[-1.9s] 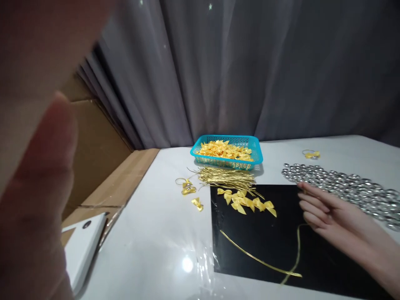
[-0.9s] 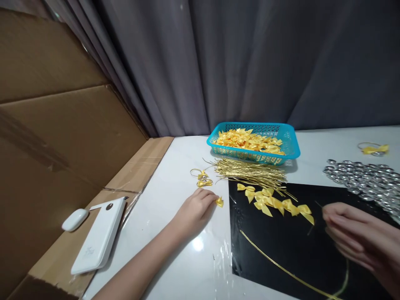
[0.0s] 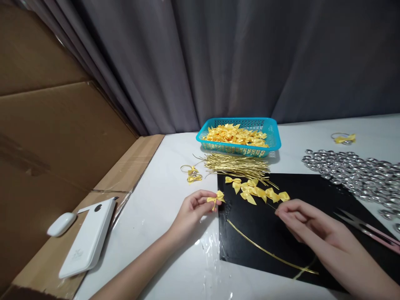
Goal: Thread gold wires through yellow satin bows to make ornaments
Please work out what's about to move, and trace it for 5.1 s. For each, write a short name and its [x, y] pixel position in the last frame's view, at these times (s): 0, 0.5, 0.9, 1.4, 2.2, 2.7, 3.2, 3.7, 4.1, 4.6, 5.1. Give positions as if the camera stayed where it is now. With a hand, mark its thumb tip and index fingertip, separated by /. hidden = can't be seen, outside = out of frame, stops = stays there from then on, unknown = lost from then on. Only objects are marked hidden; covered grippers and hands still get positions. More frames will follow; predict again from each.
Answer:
yellow satin bow: [217, 199] [226, 210] [228, 214] [231, 220] [266, 233] [264, 233] [264, 234] [261, 232] [261, 230] [259, 229] [258, 228]
thin gold wire with needle tip: [274, 208] [264, 212] [255, 230] [254, 236] [296, 237] [294, 237] [292, 236] [287, 233] stops
left hand: [220, 202]/[216, 198] [230, 218]/[230, 210] [231, 222]/[236, 211] [237, 233]/[241, 217] [286, 244]/[294, 225] [284, 243]/[291, 226] [285, 243]/[293, 227] [282, 240]/[287, 223] [282, 240]/[285, 221] [275, 234]/[285, 220] [275, 236]/[285, 222]
right hand: [278, 215]/[277, 219] [271, 219]/[265, 220] [265, 239]/[259, 238] [274, 241]/[260, 242] [340, 260]/[311, 243] [337, 257]/[307, 241] [335, 256]/[305, 242] [317, 252]/[296, 240] [318, 251]/[295, 239] [316, 254]/[294, 240] [313, 252]/[294, 239]

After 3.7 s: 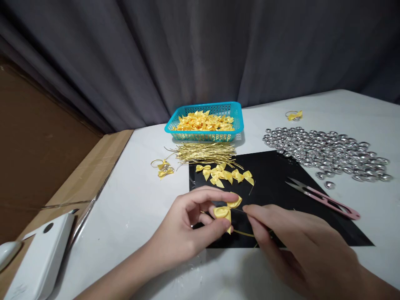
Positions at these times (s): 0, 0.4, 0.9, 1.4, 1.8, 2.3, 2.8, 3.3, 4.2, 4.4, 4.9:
yellow satin bow: [227, 212] [226, 211] [224, 210] [224, 209] [224, 209] [224, 209] [224, 209] [223, 204] [222, 196] [220, 198] [207, 231]
thin gold wire with needle tip: [239, 210] [239, 211] [237, 210] [237, 211] [237, 211] [237, 211] [237, 211] [238, 210] [246, 204] [242, 204] [236, 220]
left hand: [233, 219]/[239, 201] [232, 219]/[237, 200] [228, 214]/[236, 198] [229, 216]/[238, 201] [227, 215]/[238, 200] [228, 216]/[238, 200] [226, 215]/[239, 200] [225, 211]/[231, 189] [221, 194]/[224, 191] [224, 205]/[222, 196] [215, 215]/[205, 225]
right hand: [262, 222]/[246, 216] [262, 221]/[245, 215] [260, 225]/[244, 216] [258, 224]/[244, 215] [262, 227]/[246, 218] [258, 227]/[244, 218] [260, 227]/[246, 218] [265, 224]/[248, 219] [269, 215]/[255, 212] [266, 218]/[253, 215] [250, 217]/[245, 224]

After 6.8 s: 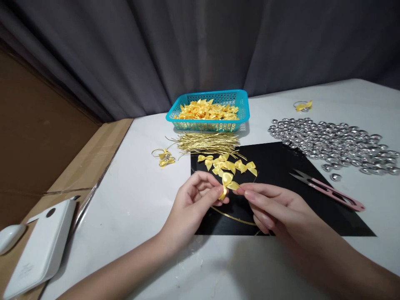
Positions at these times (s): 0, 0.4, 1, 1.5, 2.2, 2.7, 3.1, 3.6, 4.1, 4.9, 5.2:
yellow satin bow: [227, 185] [225, 183] [231, 191] [228, 190] [227, 197] [228, 200] stops
thin gold wire with needle tip: hidden hidden hidden hidden [249, 184] [242, 201] stops
left hand: [226, 188]/[221, 189] [223, 189]/[232, 184] [227, 194]/[228, 182] [219, 188]/[222, 194] [230, 202]/[233, 196] [232, 211]/[238, 197] stops
right hand: [243, 189]/[232, 191] [233, 198]/[227, 201] [230, 198]/[221, 205] [235, 199]/[233, 208] [255, 185]/[255, 191] [261, 211]/[246, 204] [269, 204]/[252, 202] [268, 210]/[252, 205] [269, 209]/[252, 206] stops

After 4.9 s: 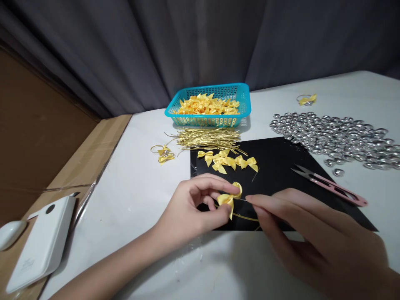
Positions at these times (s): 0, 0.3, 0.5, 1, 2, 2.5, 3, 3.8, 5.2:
right hand: [271, 205]/[251, 205] [272, 203]/[253, 204] [271, 203]/[253, 202] [270, 202]/[252, 201] [268, 203]/[253, 203] [265, 206]/[250, 203] [266, 206]/[254, 205] [263, 201]/[252, 202] [260, 225]/[239, 214]

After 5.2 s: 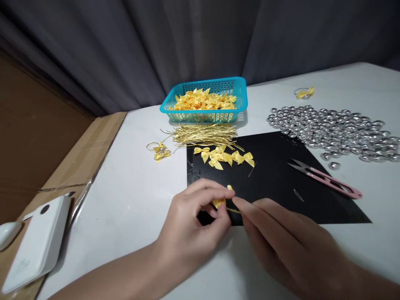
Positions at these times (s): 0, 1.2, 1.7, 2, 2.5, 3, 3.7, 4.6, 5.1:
yellow satin bow: [221, 199] [242, 191] [242, 191] [244, 204] [232, 196] [232, 184] [229, 185] [224, 192] [219, 184]
thin gold wire with needle tip: hidden hidden hidden hidden [208, 196] [224, 199] [248, 203] [248, 221] [234, 194]
left hand: [224, 205]/[238, 197] [233, 230]/[256, 229] [232, 227]/[251, 218] [232, 228]/[247, 203] [219, 201]/[223, 186] [229, 194]/[226, 181] [225, 184]/[230, 192] [228, 196]/[246, 192] [221, 189]/[238, 172]
right hand: [255, 220]/[233, 209] [249, 212]/[241, 215] [252, 215]/[246, 219] [253, 213]/[250, 221] [256, 208]/[254, 207] [269, 197]/[265, 193] [247, 179]/[244, 189] [238, 192]/[241, 199] [237, 197]/[236, 200]

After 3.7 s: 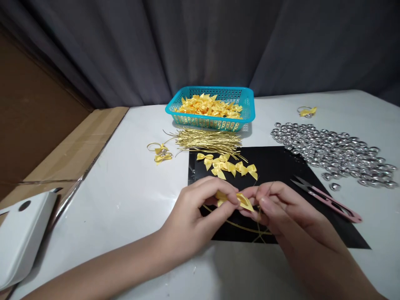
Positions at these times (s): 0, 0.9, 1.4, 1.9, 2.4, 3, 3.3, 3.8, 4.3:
yellow satin bow: [238, 200] [232, 207] [229, 199] [234, 209] [237, 213] stops
thin gold wire with needle tip: [258, 223] [257, 242] [243, 211] [250, 213] stops
left hand: [234, 199]/[239, 208] [238, 214]/[259, 211] [231, 205]/[250, 189] [233, 219]/[254, 202] [236, 226]/[263, 208] [234, 224]/[260, 206] [233, 223]/[263, 209] [232, 224]/[260, 208] [233, 224]/[263, 210]
right hand: [260, 196]/[253, 206] [248, 209]/[248, 216] [247, 215]/[245, 217] [283, 220]/[263, 213] [276, 225]/[256, 216] [275, 222]/[255, 214] [276, 226]/[255, 217] [274, 225]/[257, 216] [272, 227]/[256, 218]

